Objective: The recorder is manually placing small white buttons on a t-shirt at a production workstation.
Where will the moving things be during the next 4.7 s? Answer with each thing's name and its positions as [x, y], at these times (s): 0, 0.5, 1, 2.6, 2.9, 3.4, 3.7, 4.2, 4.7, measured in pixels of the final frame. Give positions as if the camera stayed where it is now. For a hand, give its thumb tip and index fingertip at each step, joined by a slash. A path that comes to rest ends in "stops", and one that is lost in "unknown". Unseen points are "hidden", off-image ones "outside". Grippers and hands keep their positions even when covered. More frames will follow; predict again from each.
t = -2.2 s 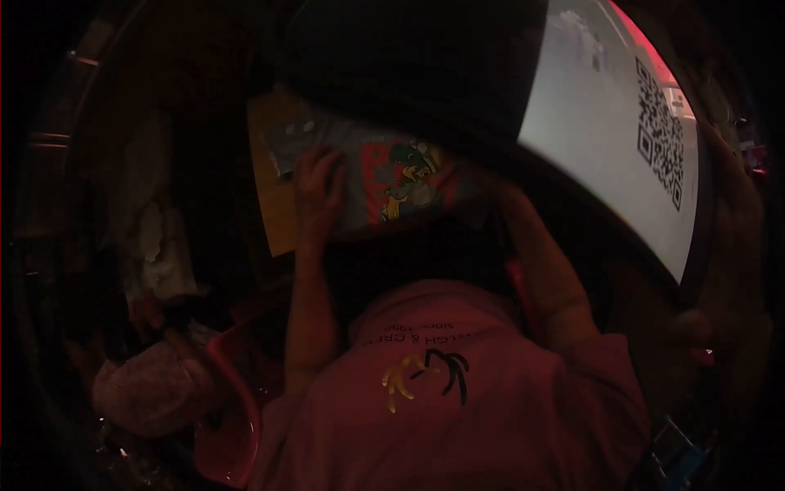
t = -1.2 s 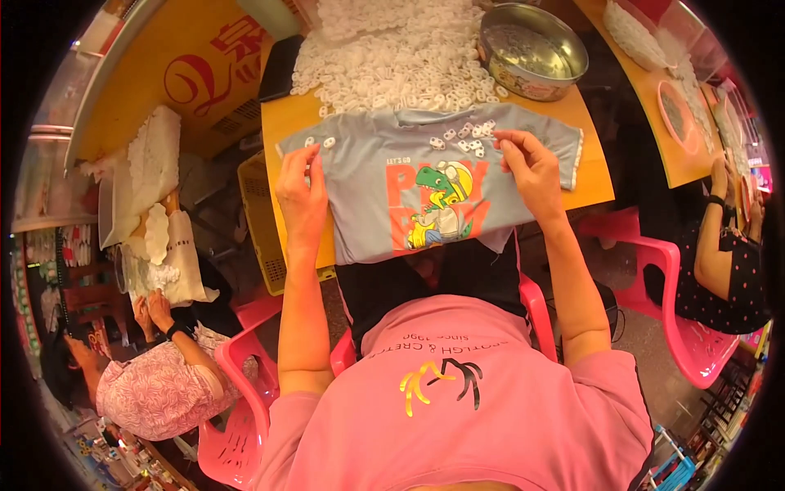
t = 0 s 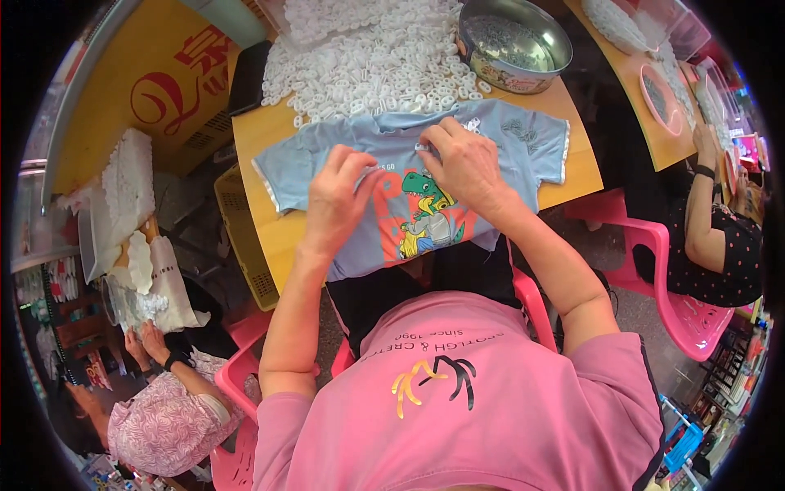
white plastic button base: [421, 147] [426, 153] [398, 182] [438, 187] [430, 186] [427, 185] [428, 181] [424, 175] [424, 174]
left hand: [378, 172]/[368, 163] [401, 174]/[400, 162] [355, 158]/[357, 151] [441, 206]/[439, 194] [429, 192]/[432, 186] [424, 190]/[426, 179] [425, 185]/[425, 178] [419, 179]/[422, 175] [420, 180]/[421, 175]
right hand: [423, 152]/[429, 142] [440, 149]/[439, 152] [434, 178]/[432, 170] [450, 185]/[445, 182] [465, 170]/[464, 168] [495, 138]/[499, 136] [493, 130]/[497, 129] [453, 159]/[444, 150] [436, 164]/[430, 164]

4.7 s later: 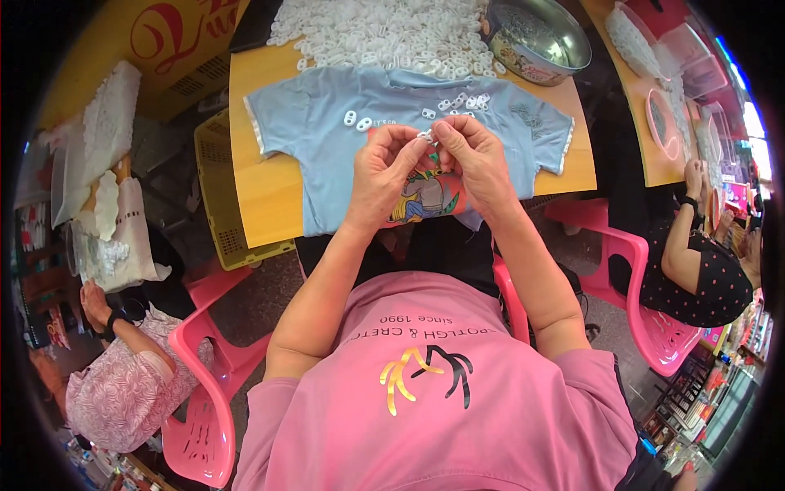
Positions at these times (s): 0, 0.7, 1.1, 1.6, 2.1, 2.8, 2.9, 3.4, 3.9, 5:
right hand: [441, 127]/[433, 128] [438, 136]/[437, 135] [439, 134]/[437, 137] [438, 136]/[437, 139] [431, 135]/[436, 136] [432, 134]/[433, 137] [431, 134]/[433, 138] [422, 130]/[425, 134] [428, 127]/[432, 129] [425, 135]/[434, 132]

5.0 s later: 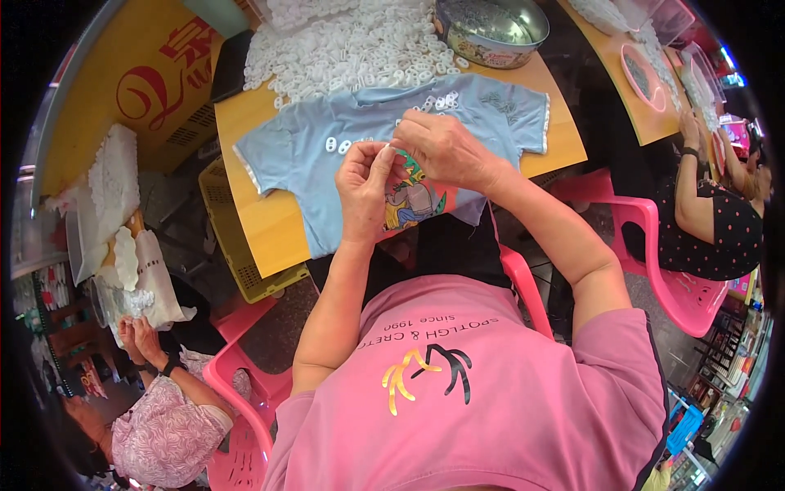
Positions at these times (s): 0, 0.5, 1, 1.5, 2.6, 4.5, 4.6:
white oval two-hole button cap: [345, 147] [345, 147] [345, 147] [345, 147] [345, 147] [396, 140] [397, 141]
white plastic button base: [389, 146] [386, 142] [389, 147] [388, 136] [366, 186] [372, 161] [372, 161]
left hand: [389, 148]/[390, 151] [383, 145]/[384, 147] [386, 148]/[386, 150] [389, 140]/[391, 134] [363, 187]/[366, 179] [367, 165]/[366, 158] [368, 165]/[367, 158]
right hand: [401, 146]/[409, 141] [396, 134]/[403, 133] [393, 144]/[404, 140] [401, 134]/[399, 125] [372, 177]/[372, 171] [407, 143]/[400, 143] [410, 141]/[401, 140]

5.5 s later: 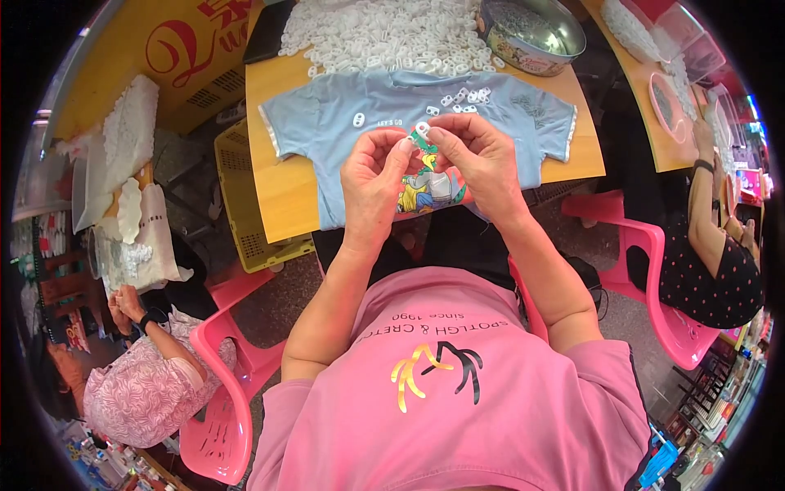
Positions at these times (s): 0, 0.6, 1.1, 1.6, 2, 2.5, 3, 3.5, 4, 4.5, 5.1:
white oval two-hole button cap: [422, 129] [414, 131] [402, 146] [383, 173] [342, 175] hidden hidden hidden hidden hidden hidden
white plastic button base: [408, 139] [410, 135] [400, 151] [384, 178] [343, 177] hidden hidden hidden hidden hidden hidden
white plastic button base: [432, 110] [432, 110] [432, 110] [432, 110] [432, 110] [432, 110] [436, 110] [417, 140] [427, 143] [424, 140] [441, 137]
left hand: [407, 142]/[405, 137] [406, 137]/[403, 133] [385, 145]/[415, 131] [369, 180]/[400, 165] [333, 178]/[361, 167] [225, 204]/[215, 198] [311, 167]/[303, 147] [409, 153]/[404, 146] [417, 156]/[413, 149] [414, 149]/[416, 144] [431, 144]/[433, 138]
right hand: [434, 134]/[430, 126] [426, 140]/[419, 125] [418, 145]/[414, 104] [397, 174]/[397, 116] [355, 180]/[357, 132] [451, 107]/[448, 99] [434, 112]/[436, 100] [423, 142]/[415, 136] [437, 142]/[427, 135] [434, 144]/[426, 140] [500, 118]/[502, 111]

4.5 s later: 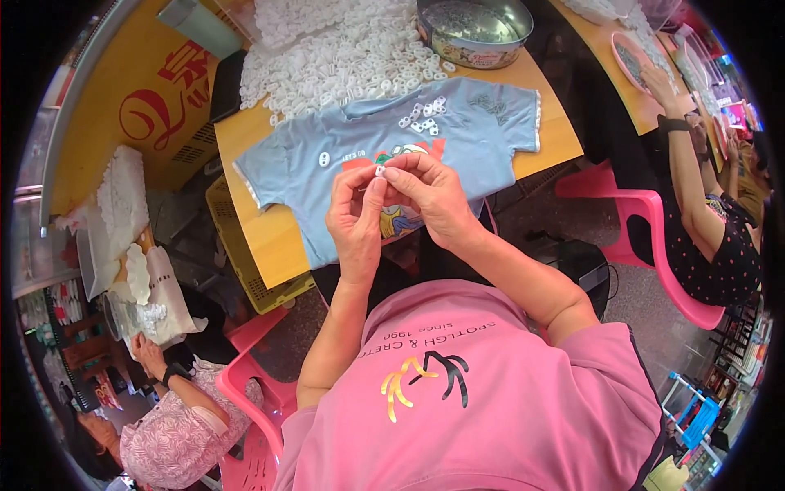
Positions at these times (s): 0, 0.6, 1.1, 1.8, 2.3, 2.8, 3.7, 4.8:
white plastic button base: [380, 171] [398, 162] [395, 164] [392, 162] [384, 159] [381, 162] [365, 161] [371, 164]
left hand: [376, 180]/[377, 173] [393, 168]/[395, 162] [391, 170]/[394, 165] [388, 167]/[390, 161] [383, 161]/[385, 158] [385, 163]/[383, 158] [367, 161]/[369, 163] [375, 166]/[376, 165]
right hand: [394, 170]/[387, 167] [459, 124]/[460, 116] [462, 123]/[463, 118] [464, 109]/[461, 106] [403, 145]/[396, 143] [399, 147]/[394, 149] [379, 152]/[378, 156] [396, 161]/[396, 154]

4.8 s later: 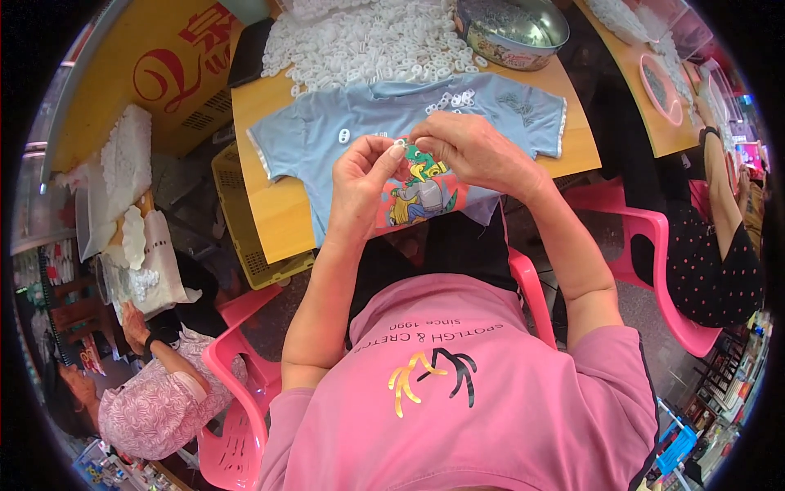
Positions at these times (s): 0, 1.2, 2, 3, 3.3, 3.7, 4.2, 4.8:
white oval two-hole button cap: [343, 135] [344, 136] [372, 136] [410, 130] [413, 130] [404, 133] [400, 132] [389, 137]
white plastic button base: [400, 144] [327, 173] [358, 150] [383, 141] [388, 142] [391, 141] [391, 141] [381, 143]
left hand: [399, 148]/[400, 147] [329, 177]/[331, 176] [354, 157]/[357, 150] [383, 147]/[382, 143] [389, 147]/[386, 144] [391, 148]/[390, 146] [390, 147]/[391, 147] [382, 146]/[383, 149]
right hand: [423, 146]/[423, 139] [348, 141]/[351, 132] [392, 145]/[382, 136] [421, 126]/[409, 123] [423, 127]/[411, 121] [416, 134]/[403, 124] [411, 137]/[403, 123] [402, 142]/[391, 129]

